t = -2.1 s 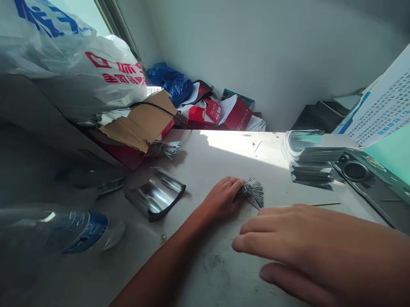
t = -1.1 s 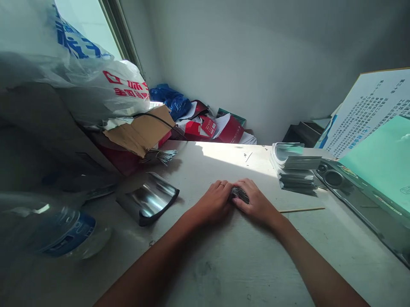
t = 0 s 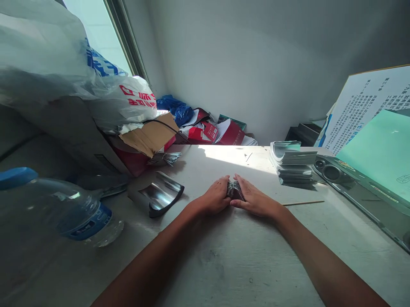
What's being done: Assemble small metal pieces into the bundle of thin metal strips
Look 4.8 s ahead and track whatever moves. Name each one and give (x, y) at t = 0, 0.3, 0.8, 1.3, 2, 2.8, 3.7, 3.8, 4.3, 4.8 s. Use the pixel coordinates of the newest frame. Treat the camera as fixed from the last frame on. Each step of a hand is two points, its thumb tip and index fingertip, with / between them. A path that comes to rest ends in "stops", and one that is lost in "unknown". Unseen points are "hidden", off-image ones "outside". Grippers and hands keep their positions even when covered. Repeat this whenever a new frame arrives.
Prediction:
left hand: (231, 199)/(232, 178) (230, 201)/(230, 182) (231, 199)/(231, 184) (233, 198)/(236, 185) (234, 197)/(238, 186) (232, 199)/(238, 184) (220, 185)/(224, 181) (220, 185)/(223, 183) (224, 188)/(223, 186) (230, 194)/(233, 181)
right hand: (230, 204)/(233, 174) (230, 204)/(232, 176) (232, 198)/(232, 182) (232, 197)/(230, 185) (232, 197)/(230, 185) (231, 198)/(231, 185) (238, 192)/(236, 187) (237, 192)/(236, 188) (233, 200)/(232, 187) (237, 201)/(231, 185)

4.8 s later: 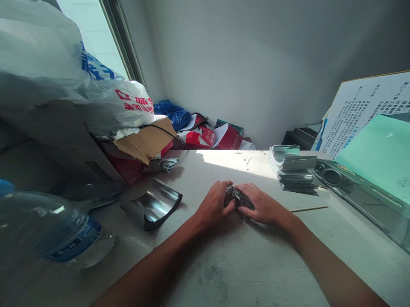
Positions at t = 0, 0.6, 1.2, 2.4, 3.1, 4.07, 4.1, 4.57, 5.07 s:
bundle of folded silver metal strips: (237, 197) (235, 196) (236, 196) (236, 197) (237, 196) (246, 187) (247, 185) (247, 186) (243, 187)
small folded silver metal piece: hidden hidden hidden hidden hidden hidden hidden (318, 180) (290, 177)
left hand: (231, 201)/(234, 187) (231, 206)/(233, 189) (230, 206)/(231, 195) (232, 206)/(233, 189) (234, 203)/(234, 191) (234, 198)/(238, 176) (235, 197)/(239, 174) (241, 196)/(244, 179) (234, 198)/(241, 184)
right hand: (239, 209)/(232, 191) (240, 203)/(234, 191) (240, 205)/(234, 188) (236, 210)/(235, 187) (239, 205)/(237, 193) (326, 178)/(321, 173) (324, 180)/(319, 175) (317, 185)/(318, 180) unknown

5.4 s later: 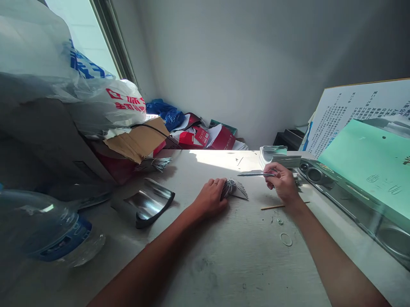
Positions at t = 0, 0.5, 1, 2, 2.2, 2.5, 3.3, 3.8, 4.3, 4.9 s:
small folded silver metal piece: (256, 174) (247, 197) (246, 198) (241, 194) (243, 194) (252, 198) (245, 190) (244, 191) hidden hidden
left hand: (224, 200)/(230, 183) (225, 199)/(230, 183) (225, 200)/(230, 182) (242, 200)/(234, 209) (238, 194)/(235, 195) (232, 196)/(233, 180) (229, 197)/(234, 188) (231, 197)/(235, 190) (231, 196)/(234, 189) (229, 197)/(232, 188)
right hand: (266, 176)/(267, 172) (259, 189)/(253, 191) (257, 195)/(248, 192) (241, 197)/(240, 194) (241, 186)/(242, 187) (243, 185)/(244, 181) (244, 192)/(249, 193) (243, 192)/(245, 192) (237, 191)/(245, 195) (244, 193)/(248, 197)

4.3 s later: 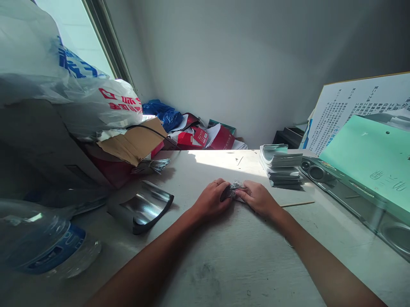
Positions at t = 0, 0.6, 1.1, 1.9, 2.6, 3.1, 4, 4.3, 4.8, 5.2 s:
right hand: (237, 192)/(246, 197) (244, 194)/(249, 199) (239, 194)/(246, 197) (233, 193)/(244, 192) (237, 196)/(245, 194) (238, 199)/(246, 196) (238, 196)/(246, 197) (238, 199)/(246, 200) (241, 199)/(244, 202) (240, 195)/(242, 199)

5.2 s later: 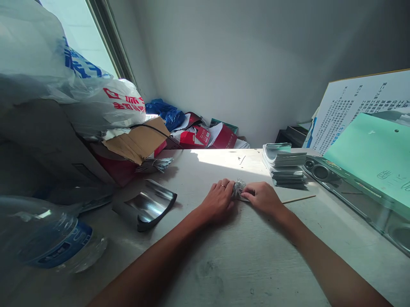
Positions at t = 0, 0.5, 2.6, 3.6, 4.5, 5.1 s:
right hand: (242, 194)/(244, 198) (241, 194)/(245, 197) (326, 175)/(339, 182) (238, 201)/(240, 209) unknown

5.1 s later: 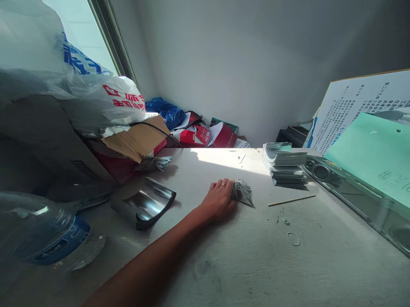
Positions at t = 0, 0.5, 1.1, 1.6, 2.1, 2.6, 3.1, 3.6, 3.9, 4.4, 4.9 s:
left hand: (230, 201)/(236, 189) (231, 199)/(235, 189) (230, 197)/(234, 189) (232, 196)/(238, 187) (229, 194)/(232, 193) (230, 197)/(232, 193) (229, 199)/(233, 192) (232, 196)/(234, 185) (238, 196)/(239, 190) (236, 193)/(236, 189) (234, 193)/(236, 188)

